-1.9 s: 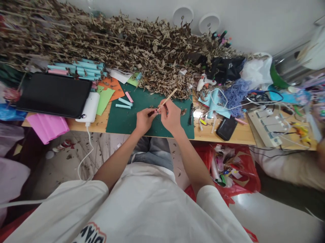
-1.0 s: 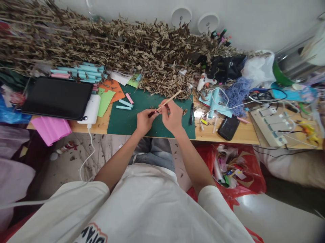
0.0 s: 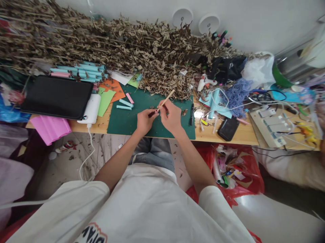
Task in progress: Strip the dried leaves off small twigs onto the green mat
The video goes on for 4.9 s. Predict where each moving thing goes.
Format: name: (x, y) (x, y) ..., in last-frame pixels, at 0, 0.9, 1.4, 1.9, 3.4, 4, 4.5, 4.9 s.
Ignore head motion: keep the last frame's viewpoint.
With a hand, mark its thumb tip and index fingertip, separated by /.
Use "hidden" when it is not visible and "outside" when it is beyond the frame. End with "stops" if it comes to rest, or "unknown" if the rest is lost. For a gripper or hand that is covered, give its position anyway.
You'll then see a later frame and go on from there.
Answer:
wooden stick: (167, 99) (168, 107) (170, 110) stops
pink paper tube: (154, 113) (146, 107) (143, 106) (155, 111) stops
left hand: (158, 114)/(158, 112) (147, 107)/(144, 100) (146, 106)/(145, 100) (157, 113)/(159, 110) stops
right hand: (161, 105)/(159, 107) (172, 110)/(171, 108) (152, 109)/(151, 104) (162, 106)/(160, 107) (160, 112)/(160, 109) (160, 113)/(157, 109) (160, 110)/(158, 108) (157, 109)/(157, 113)

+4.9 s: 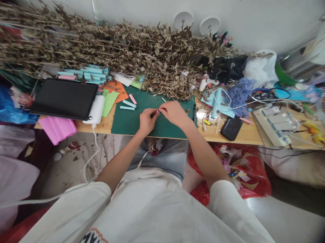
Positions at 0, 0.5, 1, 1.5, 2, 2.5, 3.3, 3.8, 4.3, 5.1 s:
right hand: (160, 109)/(159, 113) (160, 111)/(160, 113) (159, 112)/(156, 107) (158, 110)/(157, 109) (167, 112)/(166, 108) (163, 107)/(161, 107) (165, 105)/(163, 105) (162, 110)/(159, 109) (160, 110)/(157, 110) (161, 111)/(157, 110)

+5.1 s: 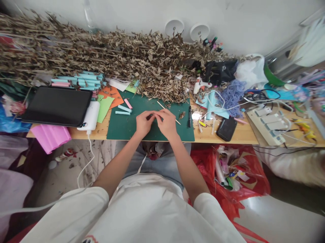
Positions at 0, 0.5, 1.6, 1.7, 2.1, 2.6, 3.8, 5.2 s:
wooden stick: (169, 113) (169, 113) (169, 113) (169, 113) (168, 112) (175, 101) (161, 99) (163, 101)
right hand: (157, 115)/(152, 114) (156, 114)/(153, 114) (155, 115)/(152, 114) (154, 115)/(152, 114) (169, 114)/(169, 110) (172, 105)/(170, 109) (157, 103)/(155, 106) (160, 92)/(158, 107)

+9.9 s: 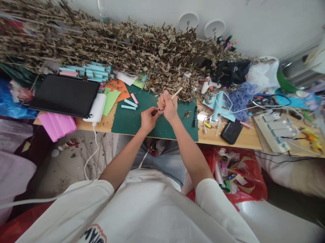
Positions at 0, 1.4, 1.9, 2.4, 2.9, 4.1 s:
wooden stick: (170, 99) (179, 96) (174, 97) stops
right hand: (166, 89)/(167, 105) (170, 83)/(169, 102) (168, 84)/(168, 102) (172, 82)/(169, 102) (173, 82)/(168, 101) (176, 84)/(169, 103)

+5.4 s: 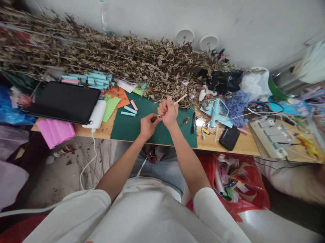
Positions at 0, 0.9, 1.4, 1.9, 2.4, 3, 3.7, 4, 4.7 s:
wooden stick: (173, 105) (172, 105) (173, 106) (171, 106) (179, 106) (170, 107) (170, 107) (174, 106) (167, 109)
pink paper tube: (157, 118) (156, 118) (157, 118) (157, 118) (158, 117) (157, 118) (156, 119) (158, 118) (152, 113)
left hand: (162, 117)/(160, 118) (162, 118)/(160, 118) (162, 118)/(161, 118) (161, 118)/(160, 118) (162, 118)/(161, 118) (161, 118)/(160, 119) (161, 118)/(159, 119) (162, 118)/(160, 118) (155, 114)/(155, 111)
right hand: (173, 95)/(168, 111) (172, 95)/(168, 112) (170, 96)/(167, 112) (169, 96)/(167, 112) (176, 95)/(169, 112) (168, 99)/(166, 114) (168, 97)/(165, 113) (168, 96)/(166, 112) (171, 114)/(169, 110)

